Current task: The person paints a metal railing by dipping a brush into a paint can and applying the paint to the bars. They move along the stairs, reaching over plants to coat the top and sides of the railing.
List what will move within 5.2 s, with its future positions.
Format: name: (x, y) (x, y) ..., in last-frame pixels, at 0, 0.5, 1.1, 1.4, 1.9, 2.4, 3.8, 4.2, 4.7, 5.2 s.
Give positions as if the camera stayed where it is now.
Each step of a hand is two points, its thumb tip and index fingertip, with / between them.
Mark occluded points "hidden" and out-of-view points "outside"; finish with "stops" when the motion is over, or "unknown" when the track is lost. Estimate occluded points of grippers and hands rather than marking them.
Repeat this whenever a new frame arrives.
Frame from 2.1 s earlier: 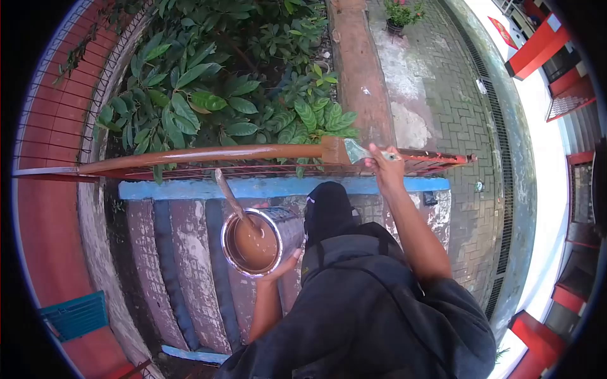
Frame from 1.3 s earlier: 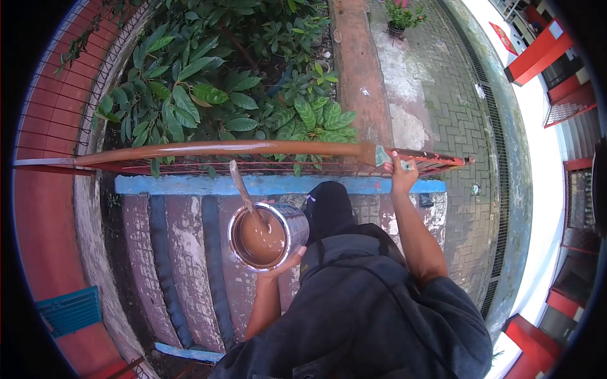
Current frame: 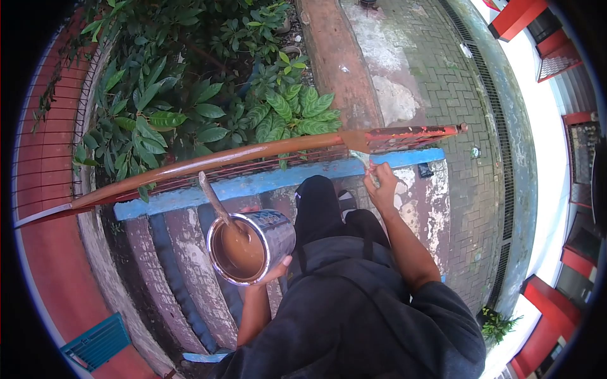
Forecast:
open metal paint can with stirring stick: (249, 246) (254, 243) (262, 244) (267, 240) (281, 236) (296, 226) (292, 302) (306, 310) (326, 287) (380, 271)
paintbrush with green handle: (360, 154) (391, 131) (398, 143) (403, 171) (416, 123) (419, 140) (432, 222) (448, 244) (448, 174) (433, 140)
left hand: (289, 257)/(237, 213) (293, 257)/(245, 209) (303, 258)/(249, 207) (310, 255)/(258, 202) (319, 250)/(269, 196) (335, 250)/(282, 185) (325, 308)/(294, 286) (335, 318)/(310, 301) (352, 292)/(328, 276) (401, 269)/(382, 259)
right hand: (368, 173)/(372, 170) (405, 149)/(403, 150) (407, 159)/(407, 164) (414, 182)/(415, 189) (412, 137)/(414, 137) (416, 156)/(419, 155) (431, 238)/(428, 239) (444, 255)/(441, 262) (450, 182)/(442, 189) (433, 148)/(430, 151)

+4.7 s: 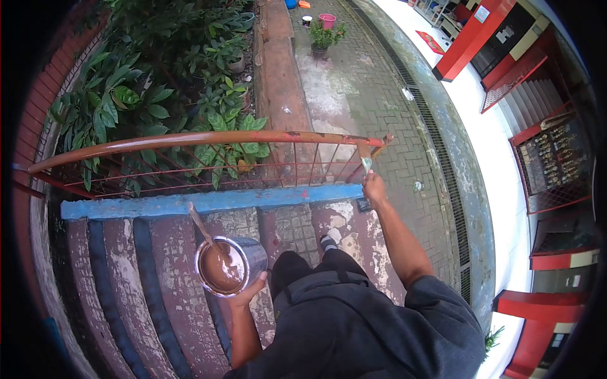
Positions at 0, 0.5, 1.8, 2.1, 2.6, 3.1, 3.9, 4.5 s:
open metal paint can with stirring stick: (230, 266) (291, 247) (324, 233) (324, 231) (322, 232) (325, 230) (322, 232) (320, 237)
paintbrush with green handle: (366, 161) (355, 143) (384, 141) (376, 134) (380, 145) (374, 134) (380, 148) (357, 155)
left hand: (262, 276)/(233, 253) (319, 248)/(293, 235) (351, 236)/(320, 220) (351, 236)/(323, 219) (348, 237)/(315, 218) (352, 236)/(315, 216) (349, 239)/(318, 217) (347, 240)/(320, 227)
right hand: (370, 169)/(364, 178) (355, 150)/(353, 156) (385, 151)/(384, 156) (380, 142)/(381, 141) (382, 157)/(382, 156) (378, 142)/(373, 148) (382, 155)/(379, 162) (373, 166)/(373, 159)

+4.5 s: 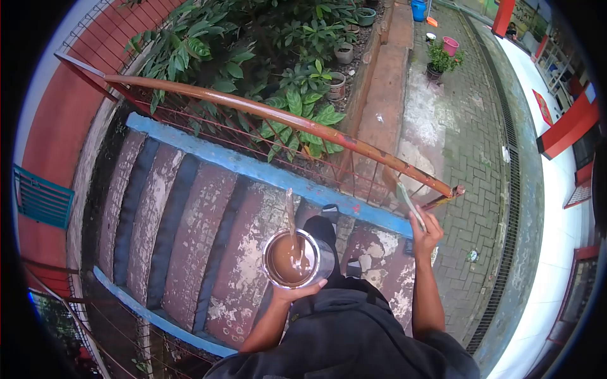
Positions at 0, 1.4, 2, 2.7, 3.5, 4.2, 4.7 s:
open metal paint can with stirring stick: (297, 260) (282, 256) (273, 262) (290, 250) (288, 251) (296, 251) (299, 251)
paintbrush with green handle: (402, 193) (447, 192) (334, 132) (437, 182) (453, 187) (405, 166) (454, 190)
left hand: (323, 280)/(305, 250) (306, 277)/(295, 250) (300, 278)/(286, 256) (316, 270)/(304, 246) (313, 271)/(301, 246) (321, 273)/(309, 248) (323, 274)/(306, 236)
right hand: (413, 215)/(418, 206) (458, 195)/(459, 198) (353, 134)/(353, 135) (449, 189)/(450, 190) (453, 192)/(455, 191) (414, 174)/(415, 173) (466, 189)/(464, 192)

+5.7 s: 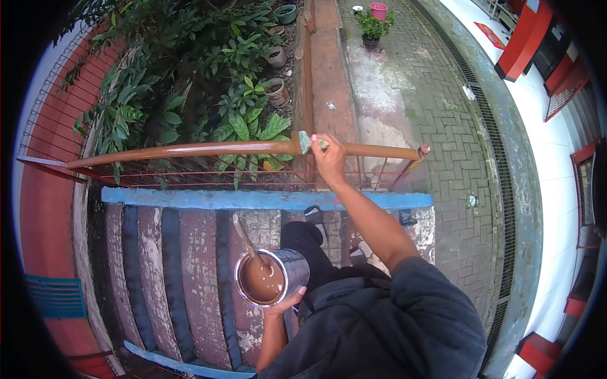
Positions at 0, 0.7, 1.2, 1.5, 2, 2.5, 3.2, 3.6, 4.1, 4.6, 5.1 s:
open metal paint can with stirring stick: (270, 277) (276, 268) (271, 272) (269, 277) (271, 266) (272, 255) (283, 261) (280, 261) (280, 264) (284, 271) (284, 263)
paintbrush with green handle: (304, 142) (416, 151) (310, 145) (251, 142) (338, 147) (409, 157) (420, 160) (421, 177) (414, 135) (407, 143) (416, 173)
left hand: (303, 291)/(279, 264) (308, 280)/(276, 245) (304, 282)/(271, 254) (301, 288)/(279, 270) (301, 281)/(279, 257) (301, 272)/(275, 242) (312, 278)/(290, 251) (309, 278)/(288, 252) (307, 280)/(289, 255) (313, 284)/(302, 265) (312, 277)/(288, 250)
right hand: (316, 138)/(318, 140) (423, 148)/(425, 150) (329, 140)/(327, 143) (263, 132)/(264, 136) (358, 140)/(354, 143) (429, 153)/(424, 155) (422, 165)/(425, 167) (422, 179)/(425, 181) (415, 132)/(419, 134) (407, 142)/(412, 144) (423, 179)/(425, 179)

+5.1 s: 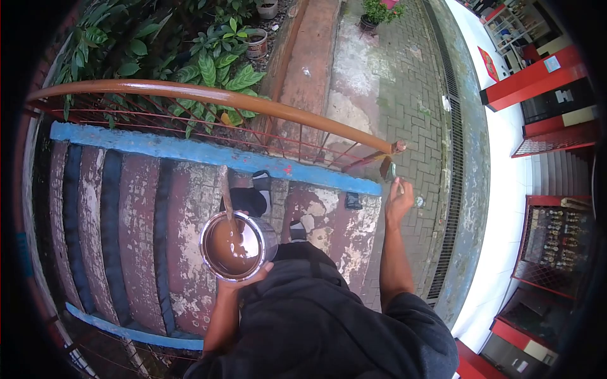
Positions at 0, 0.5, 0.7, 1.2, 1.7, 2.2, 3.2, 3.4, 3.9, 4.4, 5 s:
paintbrush with green handle: (392, 171) (410, 155) (416, 156) (401, 156) (386, 135) (390, 166) (408, 140) (400, 151) (399, 148) (411, 148) (411, 154)
left hand: (268, 265)/(242, 230) (278, 269)/(257, 234) (276, 271)/(263, 244) (262, 259)/(260, 234) (233, 250)/(247, 236) (224, 244)/(245, 236) (226, 250)/(244, 245) (230, 250)/(249, 245) (230, 251)/(250, 246) (232, 249)/(251, 243) (222, 257)/(241, 244)
right hand: (397, 179)/(399, 180) (416, 154)/(418, 158) (424, 151)/(425, 155) (407, 152)/(410, 158) (387, 132)/(390, 134) (395, 169)/(398, 171) (416, 138)/(418, 141) (407, 147)/(409, 152) (402, 149)/(406, 150) (432, 143)/(426, 147) (422, 154)/(420, 160)

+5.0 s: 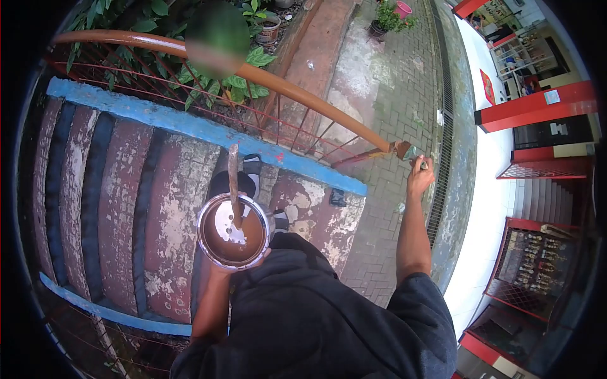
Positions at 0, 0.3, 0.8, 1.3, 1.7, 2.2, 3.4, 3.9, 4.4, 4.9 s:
open metal paint can with stirring stick: (234, 231) (242, 245) (266, 243) (323, 234) (367, 210) (407, 174) (441, 208) (456, 250) (461, 226) (468, 190)
paintbrush with green handle: (412, 153) (407, 170) (417, 226) (407, 279) (411, 273) (412, 257) (430, 282) (425, 303) (427, 293) (471, 226)
left hand: (217, 229)/(239, 218) (271, 264)/(264, 232) (286, 274)/(275, 242) (326, 266)/(330, 226) (367, 245)/(374, 206) (408, 205)/(412, 173) (437, 223)/(445, 204) (451, 261)/(460, 242) (457, 236)/(464, 220) (468, 201)/(469, 184)
right hand: (422, 154)/(419, 159) (423, 176)/(417, 178) (429, 247)/(423, 241) (408, 299)/(404, 293) (412, 293)/(407, 288) (418, 276)/(413, 271) (431, 298)/(428, 296) (432, 308)/(429, 306) (430, 291)/(427, 290) (473, 231)/(472, 228)

